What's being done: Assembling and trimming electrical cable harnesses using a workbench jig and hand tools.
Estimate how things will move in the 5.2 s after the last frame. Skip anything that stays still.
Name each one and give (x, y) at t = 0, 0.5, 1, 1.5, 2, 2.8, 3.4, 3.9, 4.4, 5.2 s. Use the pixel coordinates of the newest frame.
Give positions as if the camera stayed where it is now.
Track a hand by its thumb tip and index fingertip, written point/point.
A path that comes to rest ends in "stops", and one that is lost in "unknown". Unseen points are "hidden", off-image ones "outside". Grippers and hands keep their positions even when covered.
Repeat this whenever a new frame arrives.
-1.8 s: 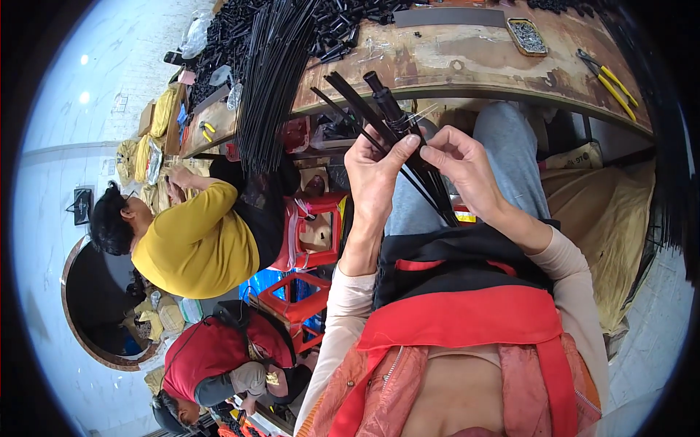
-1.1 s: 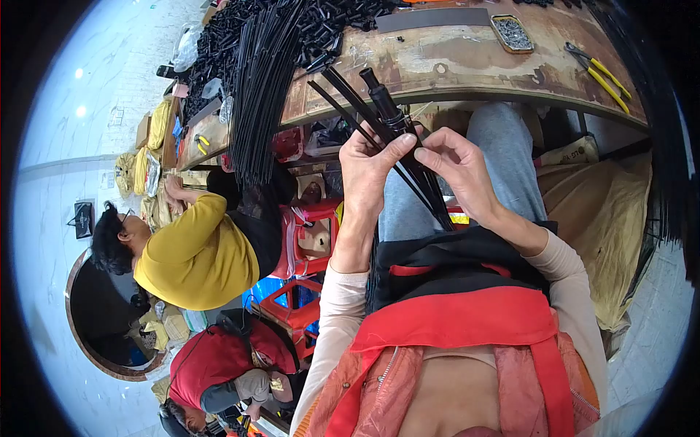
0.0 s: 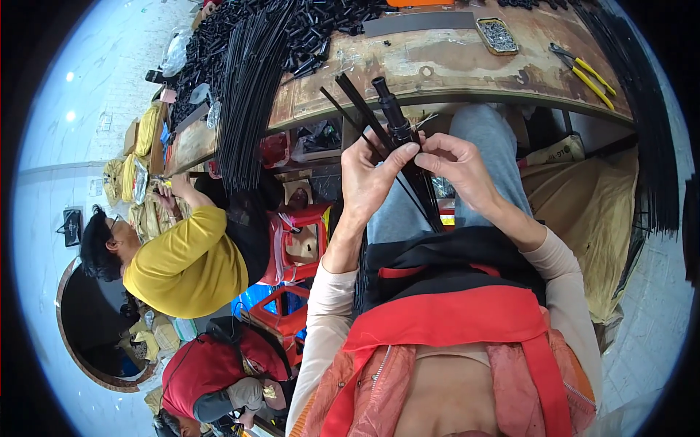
bundle of black rods with plastic hub: (404, 156) (393, 147) (386, 144) (381, 157) (386, 167) (390, 163) (397, 161) (395, 165) (407, 151) (425, 145)
yellow-handled cutting pliers: (583, 72) (583, 72) (583, 72) (583, 72) (583, 72) (583, 72) (583, 72) (583, 72) (583, 72) (509, 176)
left hand: (414, 147)/(411, 133) (394, 130)/(399, 122) (388, 126)/(390, 121) (399, 142)/(395, 133) (405, 148)/(401, 145) (413, 151)/(407, 139) (413, 151)/(413, 143) (411, 156)/(416, 152) (422, 145)/(434, 155) (450, 149)/(457, 133)
right hand: (420, 160)/(418, 156) (402, 145)/(404, 146) (394, 135)/(394, 137) (400, 156)/(401, 152) (410, 161)/(409, 155) (414, 164)/(415, 166) (417, 165)/(418, 156) (416, 167)/(394, 161) (456, 163)/(447, 158) (516, 186)/(493, 151)

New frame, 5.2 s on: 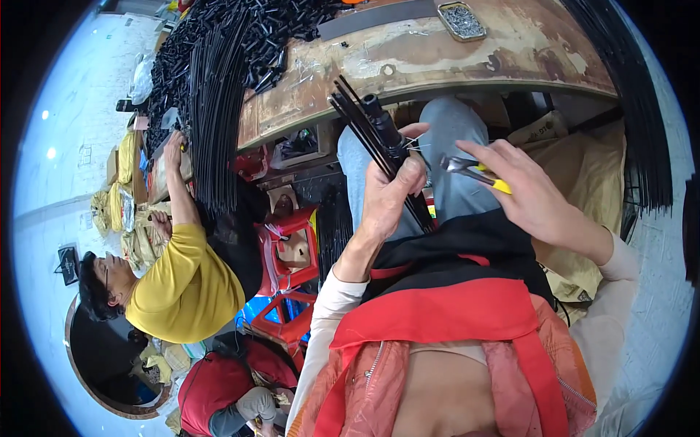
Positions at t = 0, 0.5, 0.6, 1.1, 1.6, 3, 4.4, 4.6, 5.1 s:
bundle of black rods with plastic hub: (392, 156) (398, 182) (397, 180) (396, 186) (392, 173) (393, 173) (384, 180) (394, 175) (378, 173)
yellow-handled cutting pliers: (487, 176) (471, 183) (470, 183) (477, 218) (470, 180) (451, 212) (458, 203) (470, 217) (460, 181)
left hand: (418, 159)/(426, 137) (429, 192)/(437, 155) (430, 193)/(436, 155) (435, 210)/(442, 168) (426, 189)/(437, 156) (419, 185)/(438, 158) (409, 191)/(421, 191) (421, 191)/(427, 191) (405, 174)/(405, 164)
right hand: (495, 184)/(467, 151) (498, 184)/(457, 149) (492, 186)/(455, 152) (473, 245)/(467, 195) (493, 206)/(486, 164) (466, 200)/(454, 230) (452, 220)/(480, 237) (462, 218)/(486, 232) (482, 192)/(444, 155)

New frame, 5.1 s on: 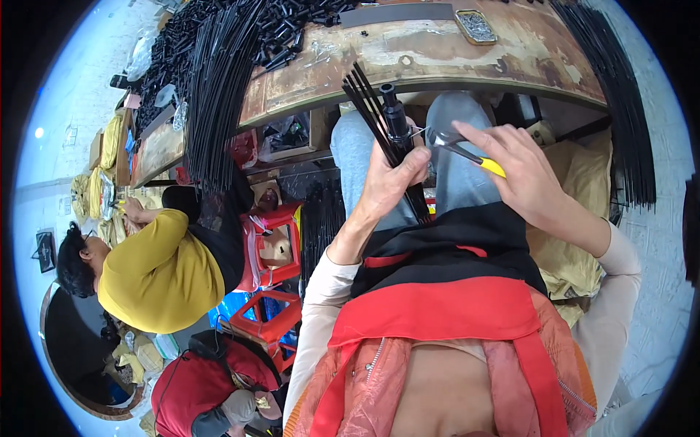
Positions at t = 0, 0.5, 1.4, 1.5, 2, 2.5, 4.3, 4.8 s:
bundle of black rods with plastic hub: (397, 145) (402, 145) (411, 142) (416, 146) (409, 157) (399, 153) (370, 109) (389, 142)
yellow-handled cutting pliers: (476, 156) (473, 138) (481, 143) (496, 180) (490, 197) (480, 189) (468, 37) (489, 10)
left hand: (425, 146)/(422, 140) (429, 150)/(423, 148) (441, 144)/(434, 135) (442, 152)/(444, 123) (445, 175)/(454, 149) (441, 170)/(451, 145) (371, 92)/(392, 98) (406, 136)/(417, 138)
right hand: (491, 170)/(460, 132) (488, 143)/(459, 106) (499, 167)/(482, 126) (502, 210)/(483, 182) (503, 230)/(480, 190) (493, 212)/(484, 196) (488, 40)/(481, 28) (480, 22)/(484, 27)

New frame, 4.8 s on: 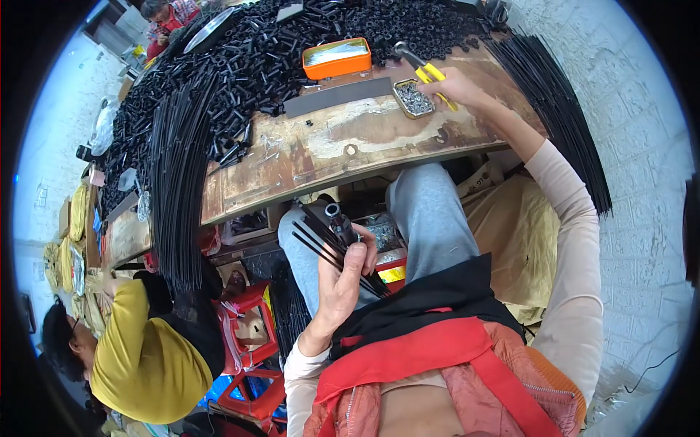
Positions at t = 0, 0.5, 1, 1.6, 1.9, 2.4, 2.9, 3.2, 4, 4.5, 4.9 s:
bundle of black rods with plastic hub: (343, 249) (358, 255) (357, 254) (352, 259) (348, 262) (347, 262) (344, 261) (348, 260) (338, 258) (353, 253) (349, 257)
yellow-handled cutting pliers: (427, 74) (433, 205) (447, 208) (404, 239) (395, 249) (398, 253) (396, 250) (397, 250) (427, 209) (424, 220) (395, 243)
left hand: (359, 244)/(369, 238) (368, 251)/(386, 243) (361, 245)/(381, 227) (337, 254)/(376, 213) (338, 258)/(373, 216) (347, 260)/(372, 218) (342, 259)/(372, 219) (348, 257)/(375, 217) (329, 252)/(359, 214) (350, 240)/(378, 211) (341, 252)/(377, 213)
right hand: (419, 90)/(422, 93) (404, 217)/(399, 211) (407, 226)/(405, 214) (382, 243)/(376, 240) (376, 247)/(368, 242) (377, 247)/(368, 242) (375, 246)/(369, 243) (377, 243)/(365, 235) (401, 213)/(399, 207) (394, 228)/(391, 220) (380, 239)/(371, 238)

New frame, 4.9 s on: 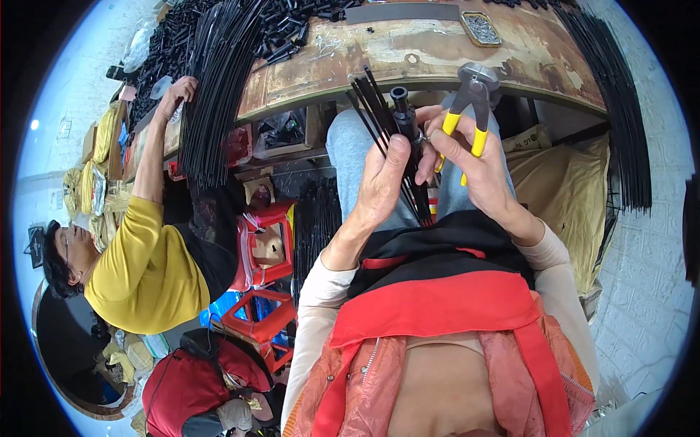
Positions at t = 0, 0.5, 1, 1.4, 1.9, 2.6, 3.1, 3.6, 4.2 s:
bundle of black rods with plastic hub: (401, 149) (402, 150) (403, 147) (404, 146) (403, 159) (328, 134) (488, 130) (459, 162) (442, 178)
yellow-handled cutting pliers: (467, 119) (471, 133) (470, 100) (477, 175) (490, 185) (545, 74) (550, 67) stops
left hand: (398, 134)/(437, 114) (407, 140)/(432, 115) (396, 131)/(434, 102) (398, 132)/(437, 140) (400, 146)/(446, 153) (247, 94)/(286, 79) (304, 129)/(326, 117) (451, 137)/(457, 122) (446, 156)/(441, 144)
right hand: (439, 135)/(427, 135) (435, 144)/(434, 140) (444, 124)/(445, 125) (476, 185)/(463, 172) (483, 192)/(495, 212) (527, 84)/(540, 74) (576, 154)/(585, 129) (473, 162)/(473, 142) (452, 169)/(467, 152)

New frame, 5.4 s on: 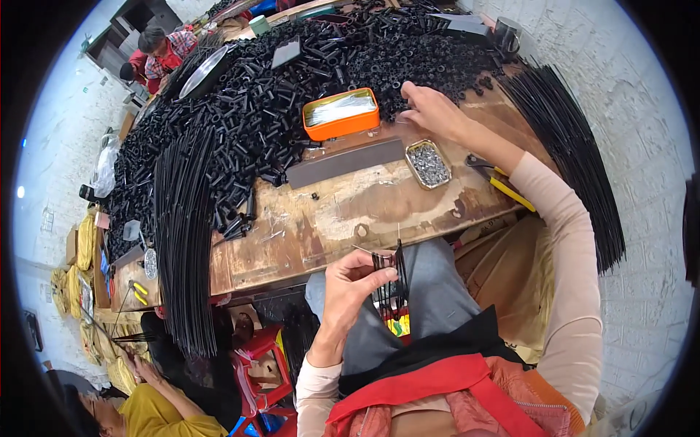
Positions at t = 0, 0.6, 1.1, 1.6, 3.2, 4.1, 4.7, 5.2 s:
bundle of black rods with plastic hub: (390, 286) (402, 311) (416, 338) (419, 344) (447, 362) (368, 345) (371, 333) (405, 314)
small black plastic ring cap: hidden (420, 269) (443, 304) (450, 302) (471, 328) (327, 309) (330, 290) (383, 273)
left hand: (389, 272)/(383, 266) (415, 300)/(418, 273) (430, 324)/(431, 302) (439, 326)/(443, 297) (455, 333)/(460, 323) (347, 328)/(319, 301) (351, 296)/(342, 276) (403, 283)/(397, 261)
right hand: (408, 109)/(410, 97) (422, 271)/(408, 261) (443, 306)/(428, 298) (467, 302)/(449, 290) (483, 347)/(482, 328) (364, 327)/(364, 323) (359, 319)/(355, 304) (503, 188)/(511, 168)

